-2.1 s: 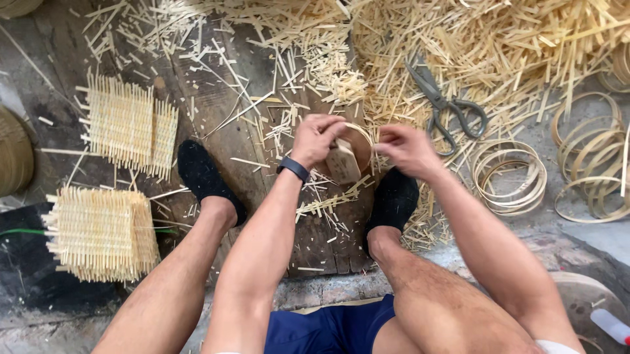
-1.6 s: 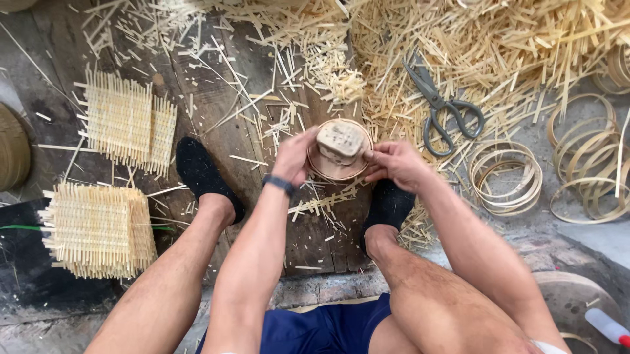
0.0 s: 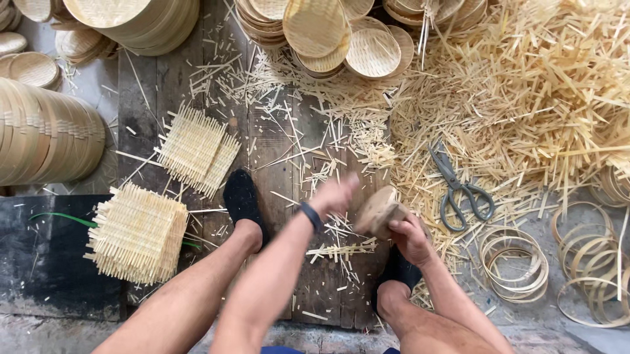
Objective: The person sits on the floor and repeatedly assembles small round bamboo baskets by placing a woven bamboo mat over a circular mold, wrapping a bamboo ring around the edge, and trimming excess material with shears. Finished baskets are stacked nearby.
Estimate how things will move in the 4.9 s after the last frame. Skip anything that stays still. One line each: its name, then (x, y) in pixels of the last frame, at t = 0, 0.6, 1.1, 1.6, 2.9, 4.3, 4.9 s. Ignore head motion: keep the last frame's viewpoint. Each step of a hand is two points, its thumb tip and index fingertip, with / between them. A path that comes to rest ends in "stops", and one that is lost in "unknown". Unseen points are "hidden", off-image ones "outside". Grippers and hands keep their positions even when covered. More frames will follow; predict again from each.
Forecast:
round wooden mold with block handle: (380, 212) hidden hidden hidden (436, 228) stops
woven bamboo mat: (190, 146) (180, 129) (179, 130) (322, 144) (354, 196) stops
thin bamboo ring: hidden hidden hidden hidden (518, 254) (409, 291) (367, 219)
left hand: (353, 181)/(354, 186) (223, 152)/(193, 135) (193, 156)/(190, 152) (295, 195)/(308, 187) (313, 177)/(298, 165) (376, 182)/(377, 235) (329, 159)/(346, 177)
right hand: (396, 220)/(382, 208) (385, 215)/(379, 216) (388, 222)/(383, 221) (407, 197)/(391, 198) (534, 256)/(552, 264) (397, 242)/(400, 245) (415, 183)/(401, 206)

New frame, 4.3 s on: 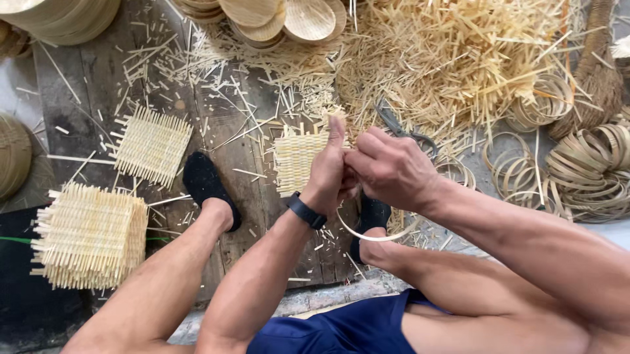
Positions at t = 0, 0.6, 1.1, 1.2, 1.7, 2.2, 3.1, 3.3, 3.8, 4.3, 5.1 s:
woven bamboo mat: (303, 162) (303, 162) (303, 162) (303, 162) (303, 162) (303, 162) (303, 162) (303, 162) (323, 157) (339, 151) (339, 148)
thin bamboo ring: (377, 202) (329, 156) (321, 158) (318, 154) (306, 165) (306, 166) (311, 172) (312, 168) (320, 165) (332, 161) (333, 158)
left hand: (329, 116)/(340, 165) (283, 111)/(301, 125) (293, 121)/(288, 137) (288, 122)/(287, 137) (278, 162)/(277, 159) (280, 165)/(277, 160) (284, 170)/(276, 167) (284, 166)/(272, 156) (294, 161)/(291, 157) (331, 130)/(332, 125) (330, 124)/(330, 123)
right hand: (358, 162)/(361, 162) (361, 109)/(354, 133) (340, 116)/(356, 140) (340, 119)/(348, 142) (329, 157)/(332, 154) (331, 158)/(332, 156) (338, 166)/(346, 158) (337, 162)/(337, 159) (346, 159)/(347, 154) (327, 175)/(322, 189) (332, 175)/(329, 181)

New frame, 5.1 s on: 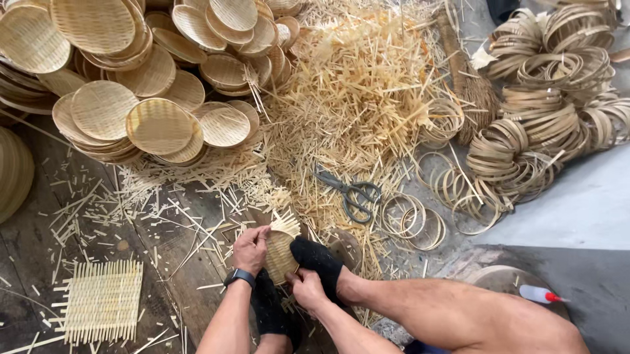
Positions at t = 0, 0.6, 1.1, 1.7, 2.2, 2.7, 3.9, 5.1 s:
large metal shears: (348, 191) (348, 191) (348, 191) (331, 202) (340, 219) (309, 244) (305, 240) (299, 244)
round wooden mold with block handle: (342, 248) (342, 248) (342, 248) (251, 273) (247, 263) (258, 264) (255, 262) (261, 268)
woven bamboo mat: (280, 252) (279, 251) (277, 263) (243, 291) (228, 258) (242, 260) (237, 259) (251, 263)
thin bamboo ring: (281, 256) (278, 255) (278, 261) (252, 274) (246, 261) (258, 263) (250, 261) (259, 265)
left hand: (265, 228)/(265, 225) (267, 225)/(264, 233) (266, 231)/(263, 237) (261, 301)/(258, 294) (266, 274)/(250, 253) (269, 269)/(233, 255) (272, 264)/(246, 248) (274, 282)/(251, 254)
right hand: (287, 272)/(286, 278) (288, 259)/(294, 263) (285, 240)/(288, 241) (348, 232)/(350, 220) (341, 244)/(344, 229) (310, 256)/(319, 236) (314, 247)/(315, 227) (309, 245)/(317, 228)

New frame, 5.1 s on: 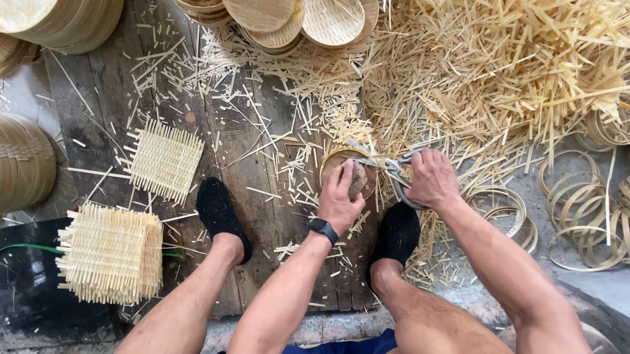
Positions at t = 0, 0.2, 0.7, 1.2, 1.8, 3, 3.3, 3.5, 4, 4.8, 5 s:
large metal shears: (391, 166) (402, 167) (395, 167) (397, 169) (437, 149) stops
round wooden mold with block handle: (348, 174) (347, 175) (345, 177) (352, 183) (356, 192) (348, 185) (363, 186) (367, 194) (371, 186) hidden hidden
woven bamboo mat: (348, 170) (346, 174) (347, 176) (353, 182) (362, 187) (346, 186) (346, 178) (334, 183) (279, 9) stops
woven bamboo mat: (164, 160) (164, 160) (164, 160) (164, 160) (164, 160) (164, 160) (164, 160) (164, 160) (164, 160) (138, 160) (129, 162)
thin bamboo ring: (348, 171) (346, 174) (345, 176) (351, 182) (359, 188) (346, 185) (350, 174) (338, 178) outside stops
left hand: (356, 195)/(347, 158) (348, 195)/(354, 161) (362, 197)/(364, 176) (350, 204)/(369, 195) (346, 166)/(341, 162) (328, 192)/(329, 184) (344, 173)/(349, 166) (326, 160)/(332, 161) (339, 153)/(340, 177) (196, 174)/(178, 174) (176, 159)/(174, 161)
right hand: (406, 176)/(425, 163) (407, 178)/(426, 166) (407, 179)/(423, 165) (412, 181)/(430, 167) (409, 179)/(424, 166) (373, 184)/(377, 197) (355, 194)/(361, 193) (370, 198)/(363, 194) (390, 198)/(374, 177) (369, 208)/(365, 209) (372, 204)/(369, 207)

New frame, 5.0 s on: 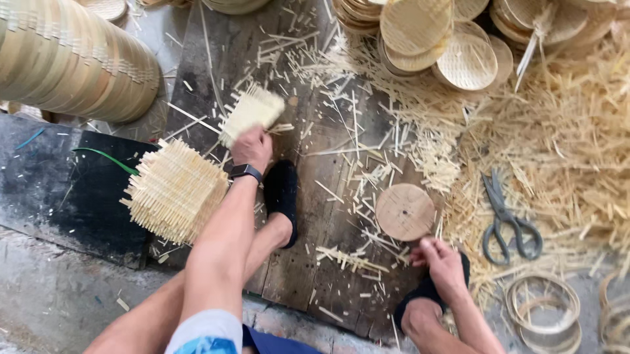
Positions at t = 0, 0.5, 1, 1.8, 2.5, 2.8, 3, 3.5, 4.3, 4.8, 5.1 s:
woven bamboo mat: (251, 116) (421, 210) (407, 208) (414, 212) stops
thin bamboo ring: (542, 303) (542, 303) (542, 303) (569, 307) outside (486, 341) (483, 332) (455, 243) (411, 211) (404, 209) (405, 208)
left hand: (265, 129)/(262, 129) (401, 242)/(405, 217) (370, 203)/(365, 198) (382, 178)/(376, 178) (494, 246)/(512, 254) (462, 195)/(444, 255) (447, 192)/(435, 247) (428, 173)/(425, 193) (383, 194)/(381, 190) (379, 195)/(376, 189) (377, 195)/(374, 188)
right hand: (425, 240)/(418, 241) (432, 220)/(436, 212) (429, 218)/(439, 210) (612, 315)/(617, 315) (513, 293)/(525, 280) (467, 262)/(470, 258) (462, 252)/(461, 242) (518, 202)/(492, 218) (436, 214)/(442, 210) stops

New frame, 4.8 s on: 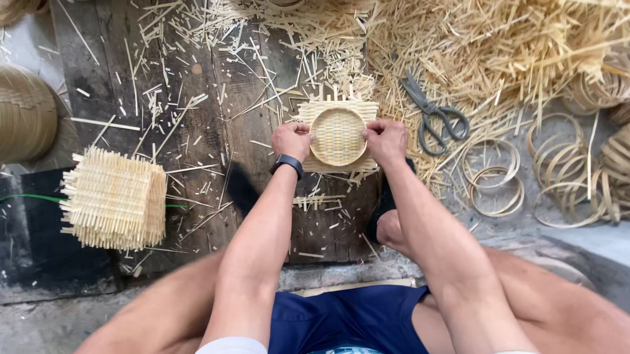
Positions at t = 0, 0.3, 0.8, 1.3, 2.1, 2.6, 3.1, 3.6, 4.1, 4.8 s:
large metal shears: (431, 111) (431, 111) (431, 111) (431, 111) (431, 111) (431, 111) (442, 111) (432, 136) (394, 152) (416, 133)
round wooden mold with block handle: hidden hidden hidden (403, 164) (403, 164) (403, 164) (344, 133) (338, 127) (336, 130) (353, 138)
woven bamboo mat: (338, 136) (338, 136) (338, 136) (344, 128) (343, 136) (348, 130) (359, 132) (355, 119) (344, 121) (362, 128)
thin bamboo ring: (338, 137) (338, 135) (335, 135) (340, 134) (344, 135) (349, 130) (365, 130) (361, 113) (351, 117) (368, 124)
left hand: (312, 134)/(307, 129) (311, 135)/(305, 129) (309, 134)/(306, 129) (341, 102)/(342, 98) (340, 105)/(337, 111) (335, 111)/(335, 106) (340, 163)/(346, 157) (351, 135)/(361, 105) (354, 144)/(341, 108) (359, 155)/(372, 122)
right hand: (364, 132)/(369, 127) (365, 130)/(369, 125) (365, 129)/(371, 124) (338, 156)/(336, 171) (357, 119)/(365, 129) (420, 73)/(426, 78) (447, 145)/(460, 132) (419, 154)/(428, 155) (380, 166)/(385, 179) (418, 145)/(436, 135)

